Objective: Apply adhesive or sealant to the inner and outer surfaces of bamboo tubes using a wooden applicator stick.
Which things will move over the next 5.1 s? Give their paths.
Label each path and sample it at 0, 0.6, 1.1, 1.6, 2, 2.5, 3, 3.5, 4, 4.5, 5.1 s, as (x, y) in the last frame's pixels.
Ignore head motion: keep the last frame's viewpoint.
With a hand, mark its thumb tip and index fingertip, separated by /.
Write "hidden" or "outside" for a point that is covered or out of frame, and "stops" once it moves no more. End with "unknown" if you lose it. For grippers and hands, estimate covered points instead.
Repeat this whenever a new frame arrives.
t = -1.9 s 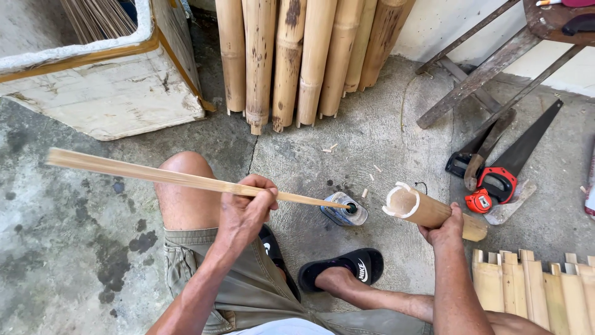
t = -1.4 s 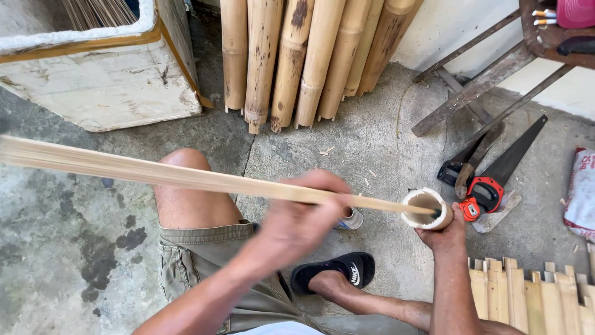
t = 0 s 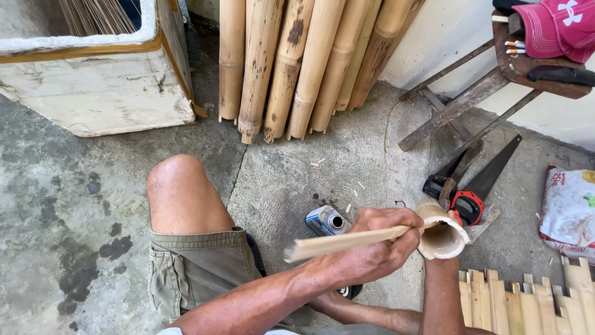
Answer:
long bamboo applicator stick with green tip: (353, 240) (348, 202) (229, 168) (298, 195) (298, 186) (235, 178) (204, 180) (339, 215) (378, 254) (393, 263) (353, 227)
notched bamboo tube: (439, 232) (432, 228) (429, 225) (431, 223) (428, 224) (426, 225) (420, 225) (421, 221) (439, 231) (437, 233) (431, 225)
left hand: (417, 231)/(419, 233) (400, 219)/(400, 224) (318, 180)/(325, 184) (344, 209)/(342, 208) (344, 206)/(344, 208) (302, 195)/(305, 199) (268, 187)/(274, 189) (382, 217)/(387, 222) (418, 236)/(422, 231) (419, 241)/(422, 235) (406, 224)/(408, 222)
right hand: (455, 212)/(436, 214) (452, 210)/(430, 205) (454, 221)/(432, 207) (460, 217)/(435, 206) (455, 217)/(435, 214) (451, 219)/(431, 214) (447, 222)/(427, 221) (444, 212)/(419, 204) (448, 211)/(435, 212) (447, 213)/(427, 211) (442, 210)/(431, 205)

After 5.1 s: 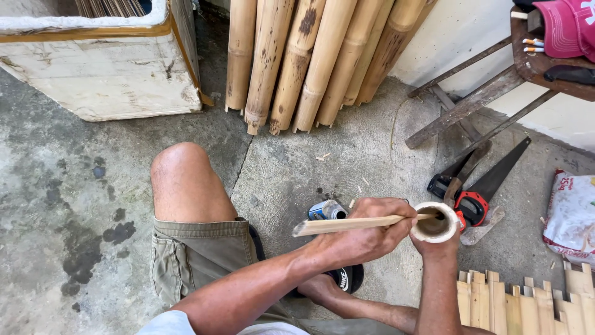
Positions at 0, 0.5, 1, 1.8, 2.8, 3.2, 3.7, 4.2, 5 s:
long bamboo applicator stick with green tip: (358, 223) (247, 157) (249, 187) (273, 179) (269, 173) (293, 186) (301, 203) (299, 228) (283, 224)
notched bamboo tube: (436, 224) (436, 219) (443, 221) (441, 226) (446, 232) (449, 227) (447, 225) (448, 223) (449, 217)
left hand: (412, 221)/(415, 221) (285, 150)/(293, 149) (341, 203)/(341, 199) (362, 206)/(360, 208) (324, 174)/(326, 173) (373, 181)/(372, 178) (387, 194)/(387, 191) (376, 214)/(376, 212) (344, 213)/(348, 211)
right hand: (448, 209)/(437, 204) (465, 213)/(441, 205) (472, 218)/(449, 210) (466, 222)/(446, 221) (466, 223)/(447, 226) (468, 218)/(450, 219) (472, 219)/(448, 218) (475, 219)/(450, 216) (478, 220)/(453, 211)

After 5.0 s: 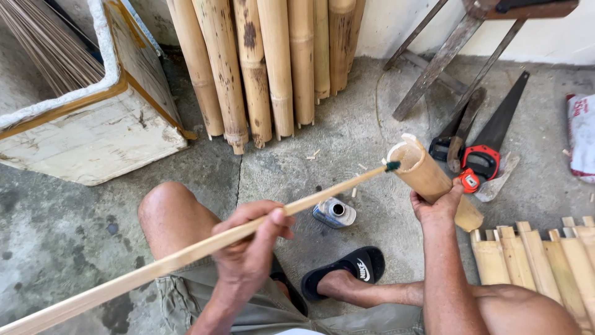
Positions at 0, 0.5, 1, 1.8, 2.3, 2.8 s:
long bamboo applicator stick with green tip: (218, 242) (185, 213) (188, 201) (206, 173) (202, 177) (243, 196)
notched bamboo tube: (433, 182) (427, 172) (428, 170) (424, 176) (424, 173) (450, 166)
left hand: (277, 216)/(283, 212) (241, 192)/(249, 189) (242, 186)/(249, 184) (273, 158)/(279, 157) (264, 160)/(271, 159) (336, 166)/(340, 164)
right hand: (461, 178)/(437, 176) (457, 175)/(430, 168) (454, 175)/(429, 167) (445, 172)/(420, 168) (442, 170)/(410, 170) (465, 173)/(426, 176)

